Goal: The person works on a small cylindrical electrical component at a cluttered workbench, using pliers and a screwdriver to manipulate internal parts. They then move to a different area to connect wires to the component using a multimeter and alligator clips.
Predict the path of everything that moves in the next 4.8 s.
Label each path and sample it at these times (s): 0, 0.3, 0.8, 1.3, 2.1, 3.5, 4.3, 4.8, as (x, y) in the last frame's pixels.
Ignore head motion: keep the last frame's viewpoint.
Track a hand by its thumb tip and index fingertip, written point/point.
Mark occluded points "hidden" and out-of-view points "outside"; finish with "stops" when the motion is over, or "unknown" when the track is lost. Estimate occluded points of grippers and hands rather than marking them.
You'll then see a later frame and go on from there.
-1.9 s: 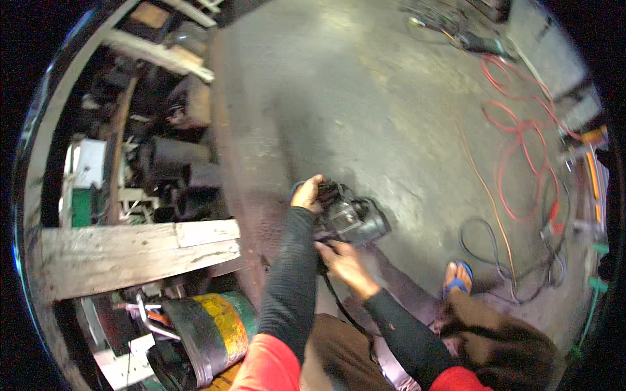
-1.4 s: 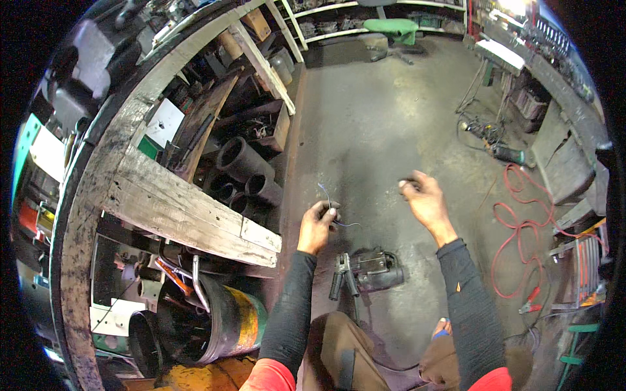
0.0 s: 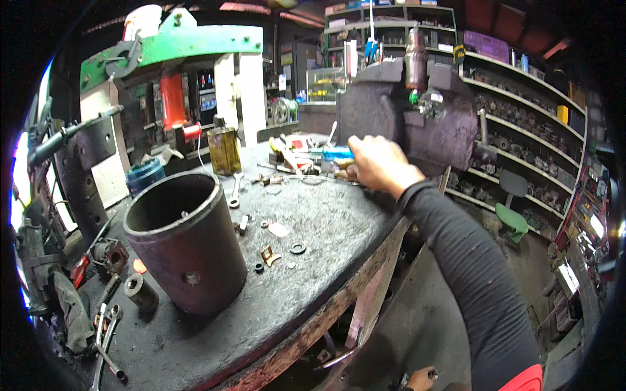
yellow-handled pliers: (344, 168) (358, 123) (507, 382) (452, 377) (459, 386) (478, 267) hidden hidden
thin blue wire: hidden hidden hidden (453, 357) (464, 374) (438, 384) (432, 340) (427, 340)
left hand: (435, 377)/(434, 373) (428, 376)/(425, 373) (432, 362)/(429, 361) (451, 358)/(448, 358) (461, 371)/(458, 373) (435, 385)/(433, 379) (425, 335)/(421, 331) (420, 331)/(417, 329)
right hand: (351, 170)/(360, 155) (370, 124)/(383, 120) (512, 390)/(510, 376) (445, 382)/(449, 380) (453, 390)/(459, 388) (470, 297)/(478, 278) outside outside

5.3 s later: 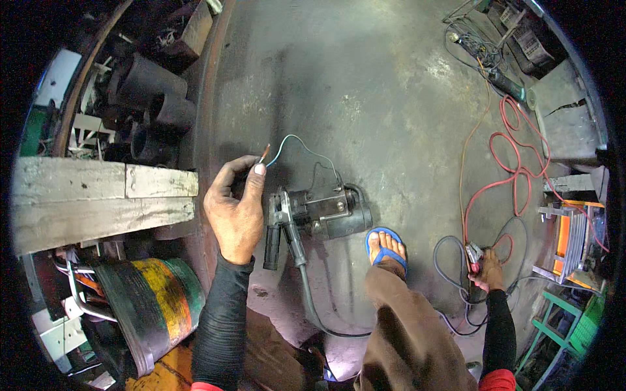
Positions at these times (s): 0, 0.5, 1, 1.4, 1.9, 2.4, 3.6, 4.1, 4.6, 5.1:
thin blue wire: (288, 138) (289, 172) (251, 182) (268, 173) (271, 173) (283, 175) (319, 162) (298, 155) (274, 150) (271, 157)
red jumper cable clamp: (474, 259) (432, 269) (354, 251) (351, 242) (358, 236) (352, 234) (361, 234) stops
left hand: (259, 166)/(255, 163) (275, 179)/(273, 171) (247, 190)/(248, 182) (269, 192)/(269, 183) (274, 195)/(272, 189) (293, 202)/(292, 194) (343, 222)/(342, 215) (321, 205)/(320, 201) (262, 163)/(261, 160) (250, 166)/(250, 163)
right hand: (468, 278)/(485, 251) (425, 283)/(444, 253) (364, 242)/(365, 244) (365, 232)/(361, 242) (366, 220)/(363, 229) (369, 214)/(360, 228) (383, 216)/(362, 226) (387, 214)/(374, 221) (281, 238)/(297, 238) (297, 224)/(280, 227)

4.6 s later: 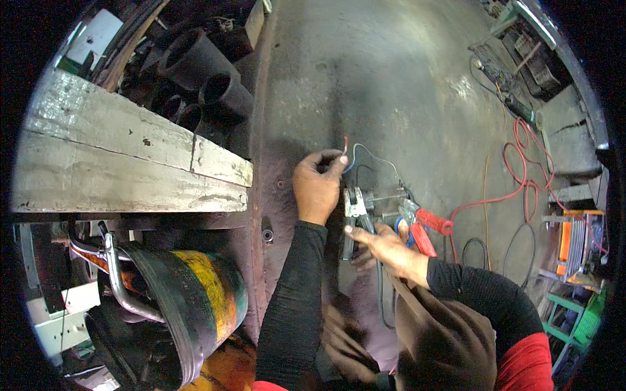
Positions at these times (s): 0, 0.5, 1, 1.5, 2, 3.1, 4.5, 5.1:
thin blue wire: (356, 147) (360, 152) (358, 156) (358, 156) (370, 160) (368, 156) (379, 160) (385, 160)
left hand: (344, 157)/(340, 154) (340, 157)/(337, 155) (335, 161)/(331, 159) (340, 164)/(336, 161) (397, 204)/(393, 198) (393, 194)/(389, 190) (406, 209)/(404, 207) (407, 208)/(406, 206)
right hand: (351, 231)/(356, 233) (363, 219)/(343, 223) (361, 223)/(348, 232) (360, 227)/(359, 231) (449, 218)/(438, 217) (415, 268)/(413, 256) (371, 245)/(366, 247) (374, 251)/(371, 248)

